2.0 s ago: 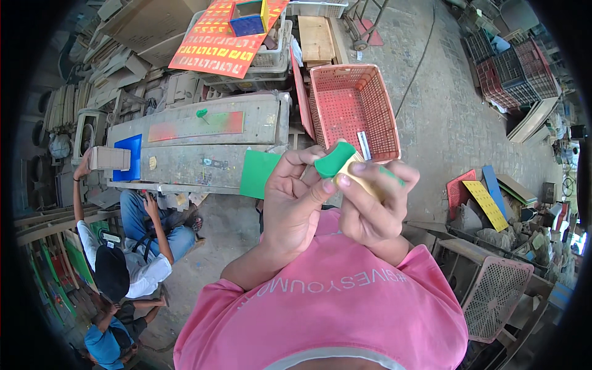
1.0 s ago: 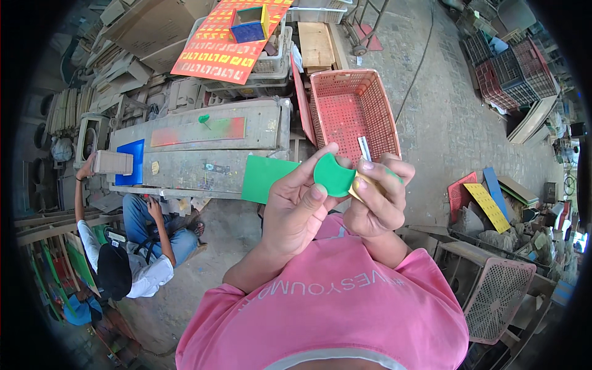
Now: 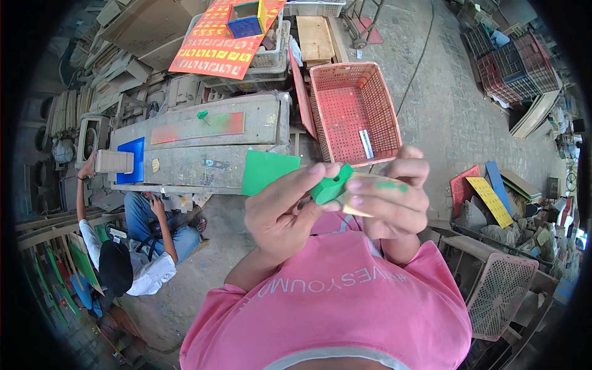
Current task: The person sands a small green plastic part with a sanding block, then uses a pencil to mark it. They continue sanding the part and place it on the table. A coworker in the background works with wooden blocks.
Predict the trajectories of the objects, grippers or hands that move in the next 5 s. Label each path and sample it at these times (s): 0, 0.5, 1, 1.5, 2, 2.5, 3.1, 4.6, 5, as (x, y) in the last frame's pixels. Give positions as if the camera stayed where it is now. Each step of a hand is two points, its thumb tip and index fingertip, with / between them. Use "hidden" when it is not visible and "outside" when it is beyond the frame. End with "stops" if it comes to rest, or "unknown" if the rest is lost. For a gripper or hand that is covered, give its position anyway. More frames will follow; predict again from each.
green crescent-shaped piece: (331, 185) (326, 191) (326, 189) (327, 190) (332, 193) (307, 198) (312, 189) (170, 207) (152, 219)
small piece of sandpaper: (355, 200) (374, 195) (358, 199) (356, 196) (334, 211) (321, 214) (361, 178) (174, 222) (218, 145)
left hand: (333, 201)/(320, 162) (320, 214)/(317, 152) (311, 206)/(327, 151) (334, 213)/(324, 153) (340, 219)/(295, 145) (325, 225)/(298, 168) (289, 207)/(312, 149) (164, 214)/(165, 193) (151, 220)/(151, 209)
right hand: (360, 209)/(352, 198) (361, 209)/(359, 204) (357, 203)/(355, 195) (359, 200)/(348, 194) (342, 228)/(330, 217) (323, 220)/(311, 219) (352, 187)/(350, 178) (169, 220)/(156, 220) (214, 149)/(214, 147)

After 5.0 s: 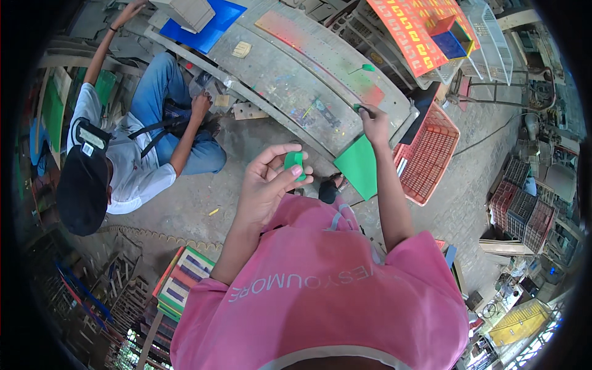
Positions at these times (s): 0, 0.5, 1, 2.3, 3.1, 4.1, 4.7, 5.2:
green crescent-shaped piece: (294, 165) (248, 155) (276, 141) (322, 172) (344, 184) (353, 201) (355, 205) (343, 191)
small piece of sandpaper: (358, 108) (342, 83) hidden hidden hidden hidden hidden hidden
thin yellow and green stick: (306, 113) (315, 103) (327, 90) (413, 178) (422, 191) (429, 231) (413, 236) (397, 214)
left hand: (295, 167)/(298, 147) (247, 149)/(254, 141) (280, 165)/(297, 114) (320, 189)/(322, 158) (337, 195)/(353, 157) (345, 213)/(356, 188) (345, 203)/(362, 196) (341, 200)/(351, 182)
right hand: (359, 112)/(357, 109) (314, 114)/(311, 108) (328, 96)/(325, 96) (417, 179)/(405, 172) (432, 195)/(420, 184) (435, 244)/(433, 222) (391, 230)/(403, 223) (381, 213)/(385, 211)

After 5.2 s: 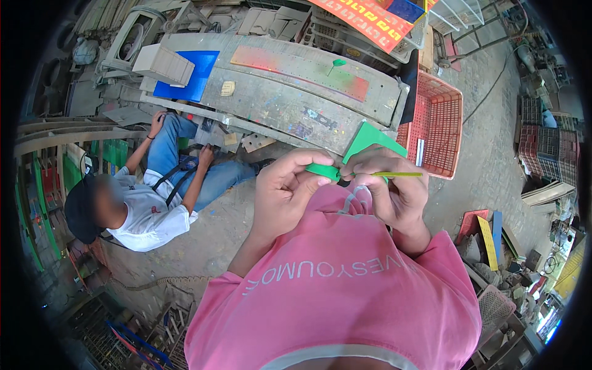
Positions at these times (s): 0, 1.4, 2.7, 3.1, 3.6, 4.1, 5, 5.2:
green crescent-shaped piece: (323, 171) (385, 194) (308, 221) (254, 203) (239, 190) (252, 176) (258, 181) (259, 181)
thin yellow and green stick: (381, 175) (441, 193) (324, 218) (265, 196) (263, 175) (281, 160) (288, 173) (291, 174)
flat metal wrench: (320, 117) (320, 117) (320, 117) (321, 115) (312, 114) (390, 162) (359, 202) (406, 180)
left hand: (324, 180)/(326, 160) (397, 204)/(383, 168) (315, 218)/(312, 217) (259, 202)/(258, 200) (246, 185)/(236, 175) (259, 174)/(250, 159) (267, 177)/(257, 162) (269, 179)/(256, 163)
right hand: (357, 177)/(357, 172) (425, 199)/(426, 193) (321, 223)/(319, 216) (327, 121)/(334, 114) (322, 118)/(320, 119) (360, 172)/(352, 156) (373, 209)/(362, 186) (407, 174)/(396, 157)

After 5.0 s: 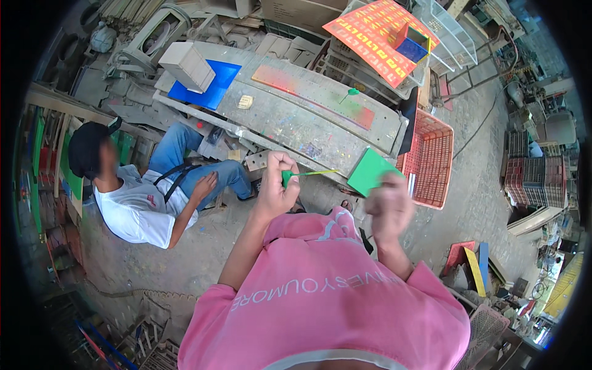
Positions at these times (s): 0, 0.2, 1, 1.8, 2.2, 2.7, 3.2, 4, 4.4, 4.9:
green crescent-shaped piece: (286, 178) (288, 177) (291, 184) (300, 192) (291, 179) (238, 195) (241, 179) (269, 171) (273, 169) (279, 171)
thin yellow and green stick: (315, 173) (320, 173) (341, 188) (337, 192) (329, 183) (257, 181) (255, 160) (294, 159) (297, 154) (318, 149)
flat metal wrench: (392, 183) (426, 167) (324, 135) (324, 135) (324, 135) (336, 135) (315, 132) (423, 122) (359, 121) (326, 141)
left hand: (295, 175)/(288, 159) (297, 176)/(289, 159) (307, 184)/(290, 160) (318, 192)/(303, 168) (303, 178)/(297, 155) (244, 193)/(236, 177) (246, 179)/(241, 166) (278, 170)/(276, 155) (282, 166)/(280, 156) (297, 166)/(287, 158)
right hand: (401, 193)/(388, 179) (422, 170)/(413, 158) (333, 143)/(334, 128) (340, 207)/(347, 188) (330, 196)/(332, 174) (330, 143)/(339, 144) (320, 144)/(318, 139) (351, 132)/(365, 147) (345, 134)/(356, 143) (362, 122)/(349, 109)

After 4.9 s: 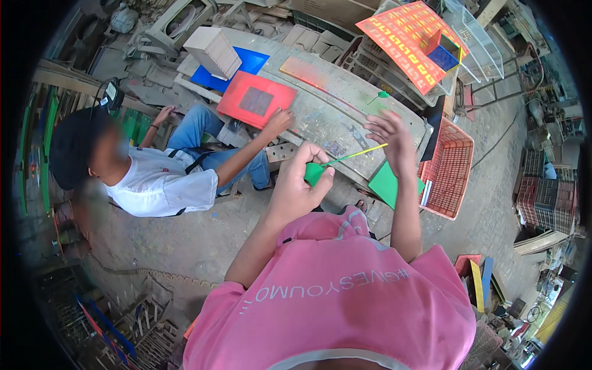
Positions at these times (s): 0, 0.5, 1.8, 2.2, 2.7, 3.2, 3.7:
green crescent-shaped piece: (314, 173) (349, 183) (332, 173) (333, 191) (335, 203) (327, 183) (334, 174)
thin yellow and green stick: (356, 154) (388, 166) (359, 181) (359, 189) (362, 187) (361, 175) (366, 164)
left hand: (332, 169)/(324, 160) (350, 197)/(357, 162) (346, 184)/(344, 169) (347, 203)/(341, 176) (329, 214)/(327, 183) (327, 190)/(324, 157) (326, 187)/(337, 146)
right hand: (398, 130)/(385, 114) (396, 167)/(395, 159) (367, 175)/(357, 186) (367, 182)/(357, 193) (371, 182)/(363, 193) (369, 174)/(364, 177) (379, 165)/(375, 165)

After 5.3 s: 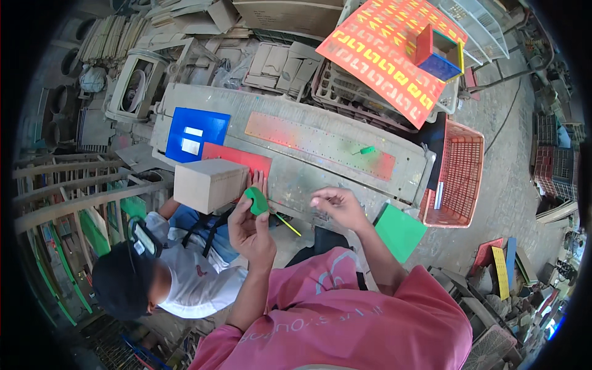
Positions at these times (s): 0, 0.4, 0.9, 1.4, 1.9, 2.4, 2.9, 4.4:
green crescent-shaped piece: (256, 201) (279, 171) (293, 144) (303, 141) (314, 182) (265, 265) (261, 328) (294, 337)
thin yellow and green stick: (285, 222) (296, 191) (308, 161) (313, 175) (325, 210) (294, 281) (294, 329) (325, 318)
left hand: (264, 215)/(248, 204) (283, 183)/(270, 175) (297, 156)/(286, 145) (308, 157)/(301, 138) (313, 215)/(315, 193) (269, 292)/(253, 287) (265, 351)/(249, 347) (294, 348)/(291, 318)
right hand: (314, 205)/(311, 202) (313, 184)/(310, 185) (315, 172)/(308, 171) (315, 185)/(306, 187) (323, 222)/(312, 222) (300, 297)/(288, 293) (299, 340)/(293, 333) (336, 320)/(333, 321)

